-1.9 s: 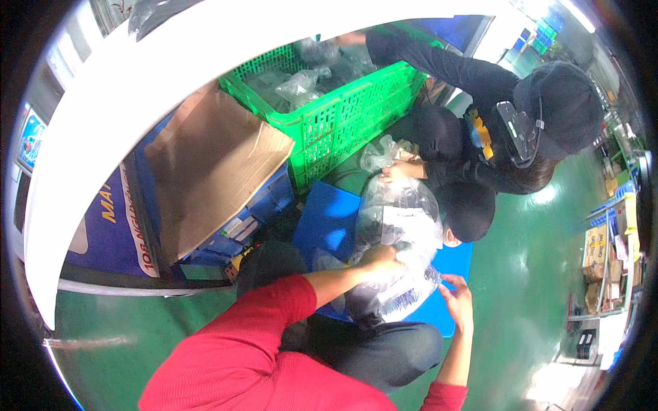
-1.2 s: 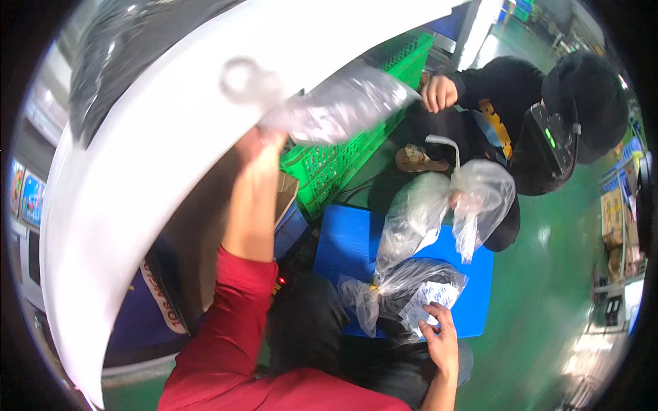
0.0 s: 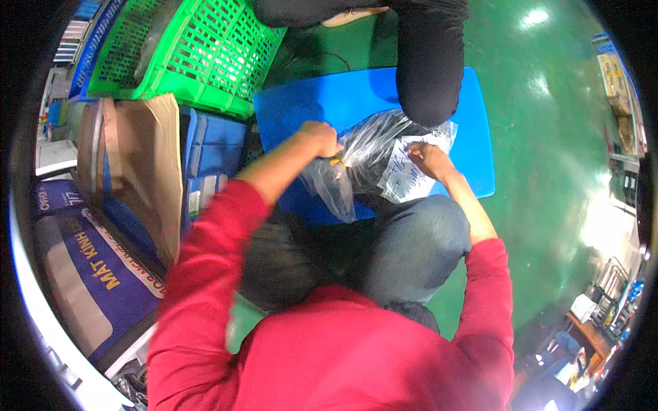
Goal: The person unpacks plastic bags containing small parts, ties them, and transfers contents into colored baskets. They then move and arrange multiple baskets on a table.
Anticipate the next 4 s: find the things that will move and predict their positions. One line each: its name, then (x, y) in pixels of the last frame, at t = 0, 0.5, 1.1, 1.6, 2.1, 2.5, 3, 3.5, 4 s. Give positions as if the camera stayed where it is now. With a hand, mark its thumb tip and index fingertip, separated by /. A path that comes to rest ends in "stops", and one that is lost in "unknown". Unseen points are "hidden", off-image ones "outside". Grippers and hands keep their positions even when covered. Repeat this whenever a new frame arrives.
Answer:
clear bag with handwritten label and yellow tie: (389, 156) (423, 166) (423, 183) (396, 146) (278, 45) (167, 18) hidden hidden hidden
blue plastic lid: (365, 128) (365, 128) (365, 128) (365, 128) (365, 128) (365, 128) (365, 128) (365, 128) (375, 139)
large green plastic crate: (190, 57) (190, 57) (190, 57) (190, 57) (190, 57) (190, 57) (190, 57) (192, 26) (220, 51)
left hand: (344, 151)/(325, 142) (420, 200)/(412, 197) (411, 196)/(414, 204) (406, 116)/(419, 143) (116, 49)/(108, 63) (80, 86)/(77, 89) (131, 34)/(136, 33) (149, 38)/(147, 36) (184, 54)/(152, 33)
right hand: (412, 157)/(407, 151) (403, 181)/(397, 153) (428, 204)/(425, 192) (436, 178)/(413, 182) (379, 14)/(308, 20) outside (235, 5)/(236, 11) (438, 151)/(435, 146) (403, 163)/(401, 140)

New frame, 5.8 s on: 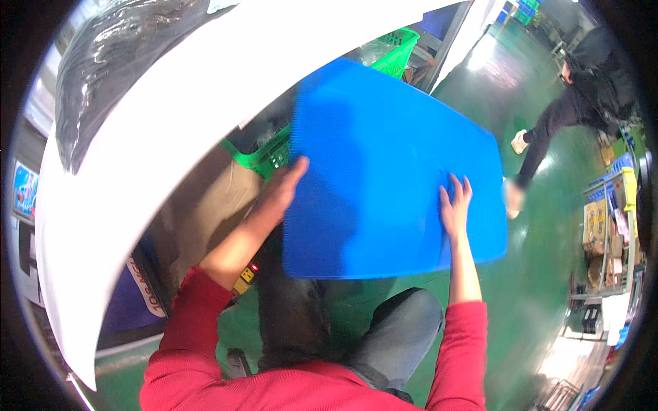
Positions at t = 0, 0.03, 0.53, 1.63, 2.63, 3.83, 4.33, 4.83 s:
blue plastic lid: (391, 175) (386, 172) (314, 139) (281, 105) (327, 84) hidden hidden hidden
large green plastic crate: (272, 149) (272, 149) (272, 149) (302, 142) (339, 118) (334, 138) (338, 144) (338, 144)
left hand: (304, 161)/(316, 163) (291, 157)/(305, 159) (203, 129)/(219, 126) (241, 114)/(223, 100) (303, 123)/(291, 122) (310, 166)/(285, 159) (523, 176)/(509, 183) (395, 250)/(379, 252)
right hand: (442, 191)/(454, 178) (437, 180)/(448, 166) (374, 118)/(380, 95) (317, 92)/(322, 90) (443, 299)/(447, 289) (482, 324)/(477, 320) (535, 272)/(516, 268) (614, 200)/(600, 211)

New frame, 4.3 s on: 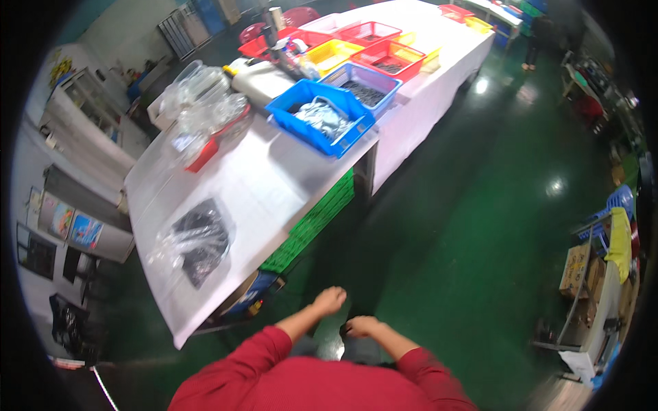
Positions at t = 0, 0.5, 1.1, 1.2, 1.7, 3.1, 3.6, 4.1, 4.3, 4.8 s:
white plastic tie strip: hidden hidden hidden hidden hidden hidden (177, 251) (188, 230) (203, 217) (169, 195)
left hand: (344, 295)/(343, 295) (304, 308)/(301, 307) (405, 178)/(404, 182) (418, 174)/(417, 178) (382, 174)/(381, 178) (267, 275)/(266, 274) (181, 256)/(194, 250) (192, 231)/(197, 228) (182, 234)/(193, 231) (174, 238)/(180, 237)
right hand: (351, 335)/(348, 330) (406, 322)/(400, 322) (455, 237)/(459, 256) (464, 226)/(470, 244) (487, 165)/(495, 171) (220, 238)/(190, 236) (196, 246)/(188, 248) (183, 228)/(186, 224) (182, 221)/(192, 219) (157, 152)/(162, 165)

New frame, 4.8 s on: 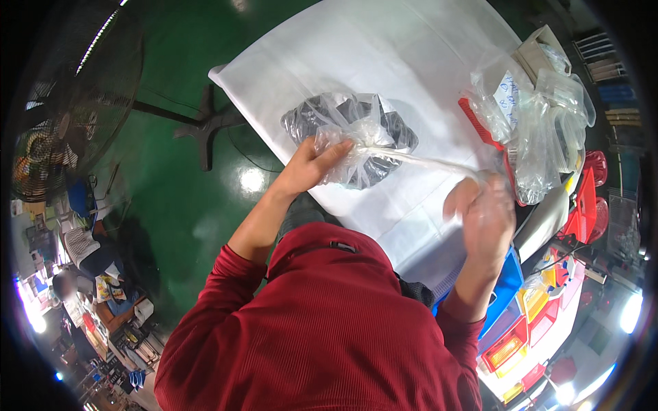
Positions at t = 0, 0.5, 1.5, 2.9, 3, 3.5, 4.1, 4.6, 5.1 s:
clear bag of black parts: (350, 132) (336, 131) (336, 120) (344, 118) (342, 117) (338, 120) (344, 118) (338, 118) (339, 132)
white plastic tie strip: (422, 161) (400, 97) (434, 103) (384, 118) (353, 107) (363, 92) (325, 128) (358, 178) (375, 170)
left hand: (342, 143)/(348, 144) (341, 138)/(351, 142) (316, 121)/(329, 105) (377, 142)/(385, 135) (374, 134)/(381, 134) (367, 142)/(371, 141) (374, 149)/(380, 119) (371, 165)/(375, 114) (362, 147)/(369, 132)
right hand: (513, 183)/(481, 189) (384, 123)/(390, 136) (404, 125)/(400, 130) (408, 65)/(403, 77) (404, 81)/(407, 80) (385, 130)/(380, 125) (383, 124)/(385, 123) (385, 145)/(388, 141) (384, 144)/(384, 141)

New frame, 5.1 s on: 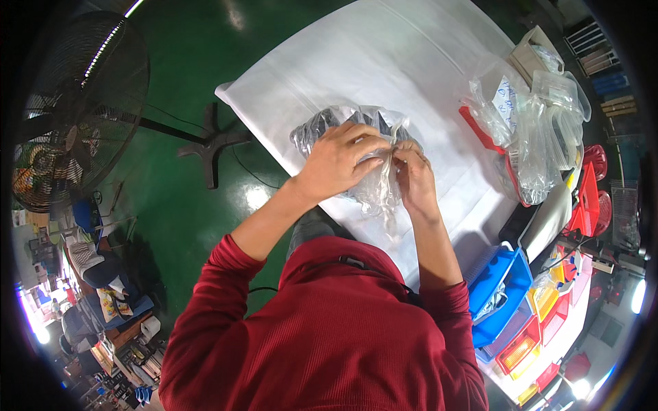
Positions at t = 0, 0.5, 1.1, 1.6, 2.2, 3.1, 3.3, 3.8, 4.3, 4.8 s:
clear bag of black parts: (355, 144) (402, 170) (358, 165) (354, 153) (332, 132) (352, 148) (351, 148) (348, 144) (347, 148) (346, 141)
white plastic tie strip: (389, 180) (374, 183) (392, 179) (381, 160) (394, 217) (356, 166) (352, 169) (353, 191) (368, 182) (378, 164)
left hand: (378, 157)/(384, 142) (363, 165)/(368, 161) (306, 123)/(346, 94) (368, 134)/(372, 132) (363, 102)/(393, 78) (389, 130)/(388, 144) (384, 130)/(379, 148) (365, 163)/(376, 154) (361, 149)/(362, 137) (372, 161)/(366, 153)
right hand: (397, 154)/(397, 151) (387, 157)/(388, 152) (409, 161)/(408, 159) (373, 179)/(370, 178) (388, 181)/(389, 164) (346, 185)/(349, 199) (348, 193)/(348, 206) (386, 147)/(401, 139) (397, 169)/(405, 166) (384, 170)/(387, 172)

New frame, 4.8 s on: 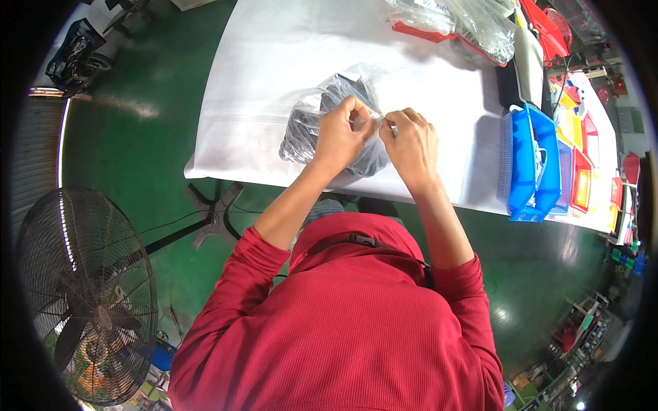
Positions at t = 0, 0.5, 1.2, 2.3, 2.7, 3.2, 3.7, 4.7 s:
white plastic tie strip: (378, 121) (373, 118) (376, 108) (375, 111) (378, 110) (379, 113) (397, 105) (415, 97)
left hand: (371, 122)/(362, 120) (367, 124)/(367, 112) (358, 107)/(364, 102) (363, 109)/(363, 106) (372, 117)/(366, 111) (362, 106)/(360, 103) (390, 92)/(382, 83) (373, 94)/(364, 84)
right hand: (387, 123)/(390, 122) (383, 123)/(386, 121) (389, 108)/(389, 99) (387, 112)/(384, 108) (386, 111)/(387, 106) (383, 113)/(385, 113) (403, 118)/(404, 116) (450, 100)/(451, 100)

